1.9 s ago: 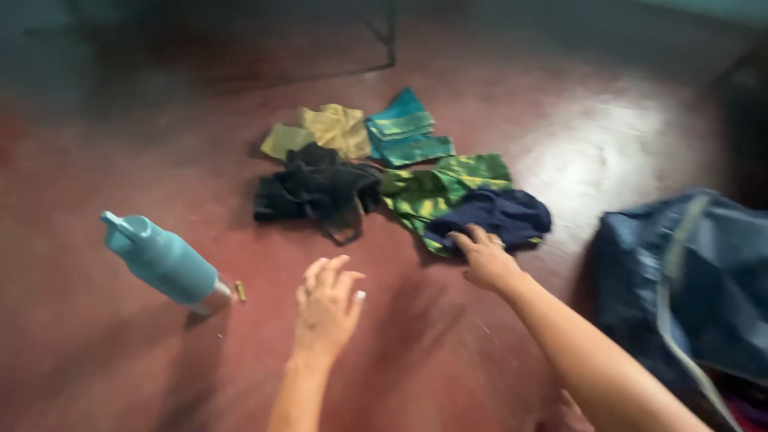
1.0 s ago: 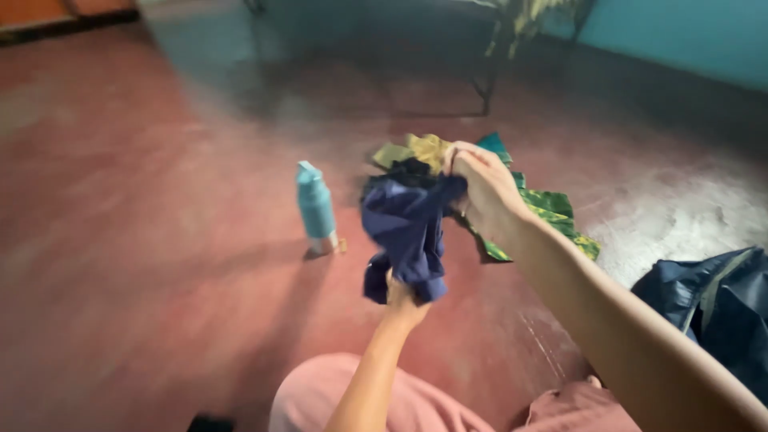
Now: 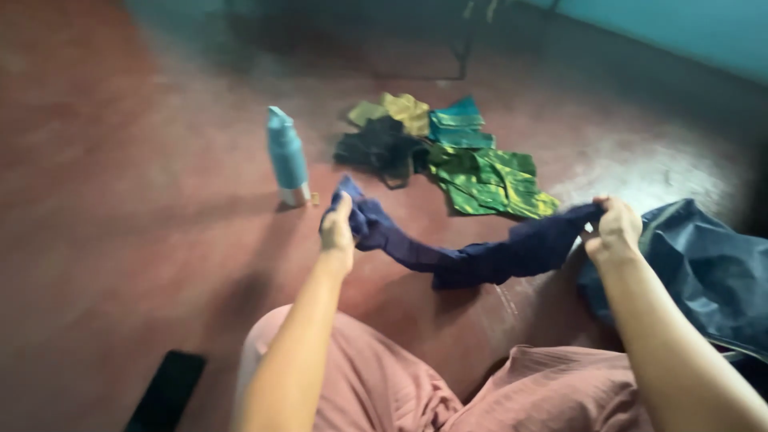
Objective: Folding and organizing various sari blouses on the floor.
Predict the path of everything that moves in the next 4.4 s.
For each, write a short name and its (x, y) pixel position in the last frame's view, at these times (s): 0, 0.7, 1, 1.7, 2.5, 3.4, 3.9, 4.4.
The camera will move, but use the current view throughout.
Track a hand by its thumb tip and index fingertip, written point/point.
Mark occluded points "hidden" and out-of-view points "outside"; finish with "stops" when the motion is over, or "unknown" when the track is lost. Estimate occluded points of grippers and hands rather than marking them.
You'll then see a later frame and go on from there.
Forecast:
navy blue sari blouse: (474, 260) (429, 287) (425, 287) (406, 287) (426, 252) (430, 245) (436, 224) (424, 246)
left hand: (344, 199)/(351, 214) (356, 276)/(344, 257) (386, 291)/(381, 272) (377, 269)/(372, 251) (388, 230)/(387, 222) (365, 238)/(367, 236) (342, 200)/(341, 211) (380, 302)/(375, 305)
right hand: (605, 200)/(604, 197) (508, 256)/(507, 246) (451, 282)/(454, 253) (451, 286)/(449, 280) (486, 218)/(492, 212) (503, 241)/(494, 240) (538, 194)/(537, 205) (486, 323)/(480, 321)

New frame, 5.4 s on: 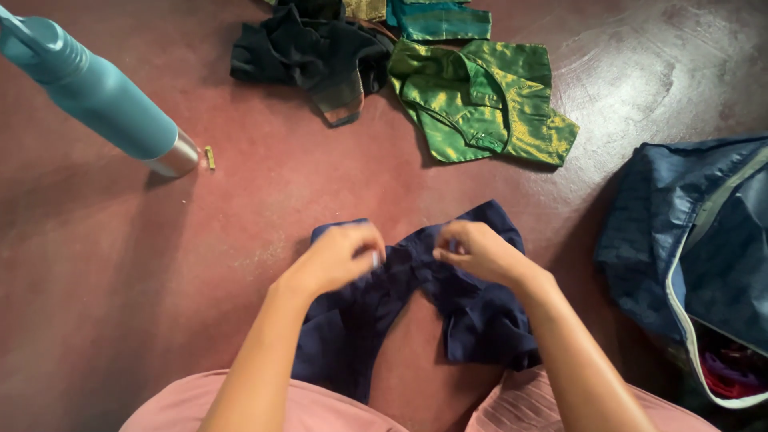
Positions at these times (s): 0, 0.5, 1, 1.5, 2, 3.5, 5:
left hand: (370, 273)/(380, 262) (370, 244)/(366, 231) (378, 244)/(385, 235) (388, 247)/(391, 242) (395, 242)/(397, 236) (390, 233)/(389, 225) (389, 233)/(388, 223)
right hand: (436, 260)/(439, 254) (430, 249)/(426, 234) (426, 249)/(421, 234) (428, 247)/(432, 234) (417, 231)/(412, 233) (421, 217)/(416, 215) (404, 234)/(403, 234)

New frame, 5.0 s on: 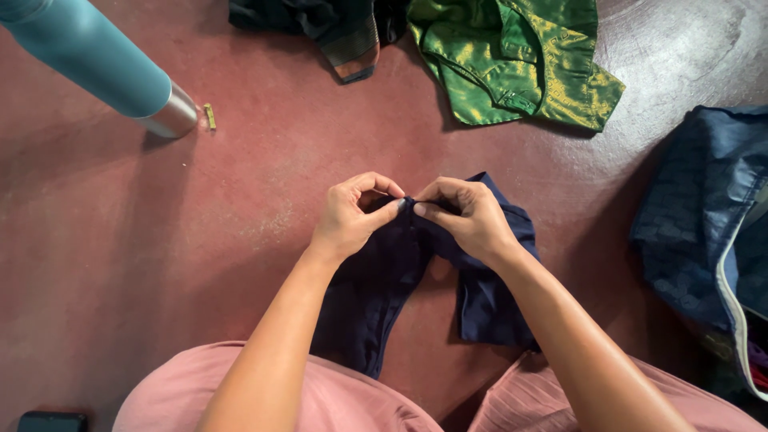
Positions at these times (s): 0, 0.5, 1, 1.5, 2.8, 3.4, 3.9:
left hand: (402, 206)/(400, 196) (400, 210)/(401, 191) (404, 225)/(408, 217) (405, 213)/(409, 214) (410, 215)/(400, 203) (390, 197)/(377, 171) (391, 286)/(374, 257)
right hand: (417, 209)/(417, 208) (432, 211)/(431, 201) (436, 202)/(437, 198) (437, 223)/(428, 209) (423, 218)/(417, 215) (445, 193)/(451, 168) (452, 267)/(441, 204)

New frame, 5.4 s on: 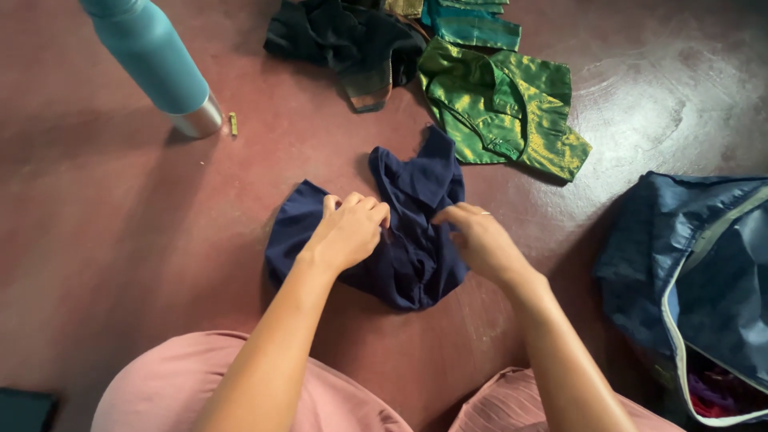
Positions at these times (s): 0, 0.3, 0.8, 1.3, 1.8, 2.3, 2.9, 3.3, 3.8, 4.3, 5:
navy blue sari blouse: (396, 246) (395, 267) (405, 272) (406, 271) (411, 269) (410, 263) (408, 264) stops
left hand: (375, 227)/(381, 226) (382, 257)/(369, 248) (383, 256)/(388, 242) (386, 241)/(392, 238) (400, 245)/(401, 240) (405, 246)/(407, 234) (407, 233)/(404, 213) (415, 235)/(410, 218) stops
right hand: (457, 239)/(439, 222) (459, 275)/(450, 219) (465, 245)/(454, 226) (450, 256)/(449, 248) (450, 256)/(451, 245) (434, 243)/(430, 234) (434, 246)/(431, 236) (426, 244)/(428, 236) (425, 243)/(428, 235) (432, 241)/(435, 233) (422, 240)/(426, 233)

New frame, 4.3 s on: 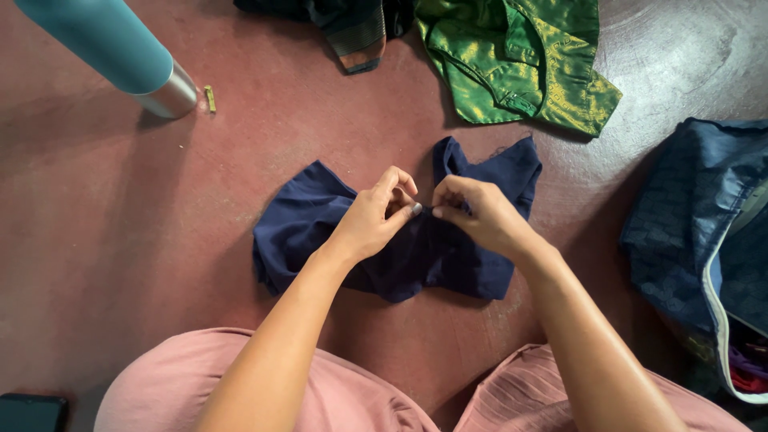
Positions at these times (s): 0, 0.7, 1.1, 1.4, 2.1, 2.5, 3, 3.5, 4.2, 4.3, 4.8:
navy blue sari blouse: (410, 247) (408, 246) (406, 247) (406, 247) (404, 245) (402, 246) (399, 245) (398, 237) (408, 230) (411, 231) (424, 252)
left hand: (417, 207)/(409, 192) (414, 208)/(411, 192) (415, 207)/(411, 193) (418, 209)/(411, 197) (416, 207)/(406, 201) (416, 210)/(406, 199) (415, 211)/(396, 201) (393, 209)/(394, 187) (383, 243)/(395, 170) (393, 246)/(407, 179) (397, 288)/(399, 244)
right hand: (436, 213)/(440, 205) (426, 214)/(430, 205) (428, 214)/(431, 203) (429, 216)/(430, 206) (429, 213)/(427, 203) (425, 208)/(429, 199) (427, 211)/(430, 209) (453, 187)/(453, 170) (531, 214)/(540, 156) (524, 212)/(529, 160) (501, 260)/(500, 242)

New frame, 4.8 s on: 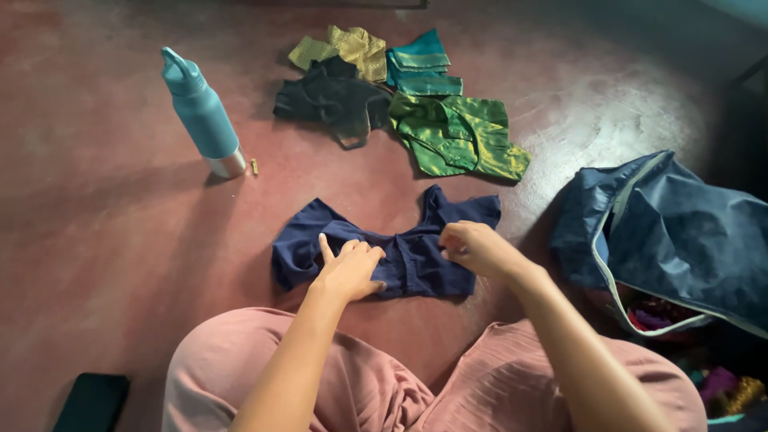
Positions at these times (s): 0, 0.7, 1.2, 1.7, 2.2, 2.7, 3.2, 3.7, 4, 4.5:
left hand: (380, 288)/(379, 258) (384, 254)/(379, 239) (381, 246)/(373, 242) (379, 240)/(373, 235) (381, 243)/(373, 233) (381, 244)/(375, 236) (379, 246)/(373, 234) (378, 243)/(373, 233) (375, 246)/(373, 226) (386, 253)/(359, 223)
right hand: (446, 255)/(444, 244) (401, 256)/(402, 251) (399, 251)/(399, 245) (397, 249)/(396, 244) (394, 248)/(393, 245) (389, 247)/(389, 245) (390, 249)/(388, 241) (392, 246)/(389, 241) (415, 236)/(411, 228) (437, 250)/(430, 213)

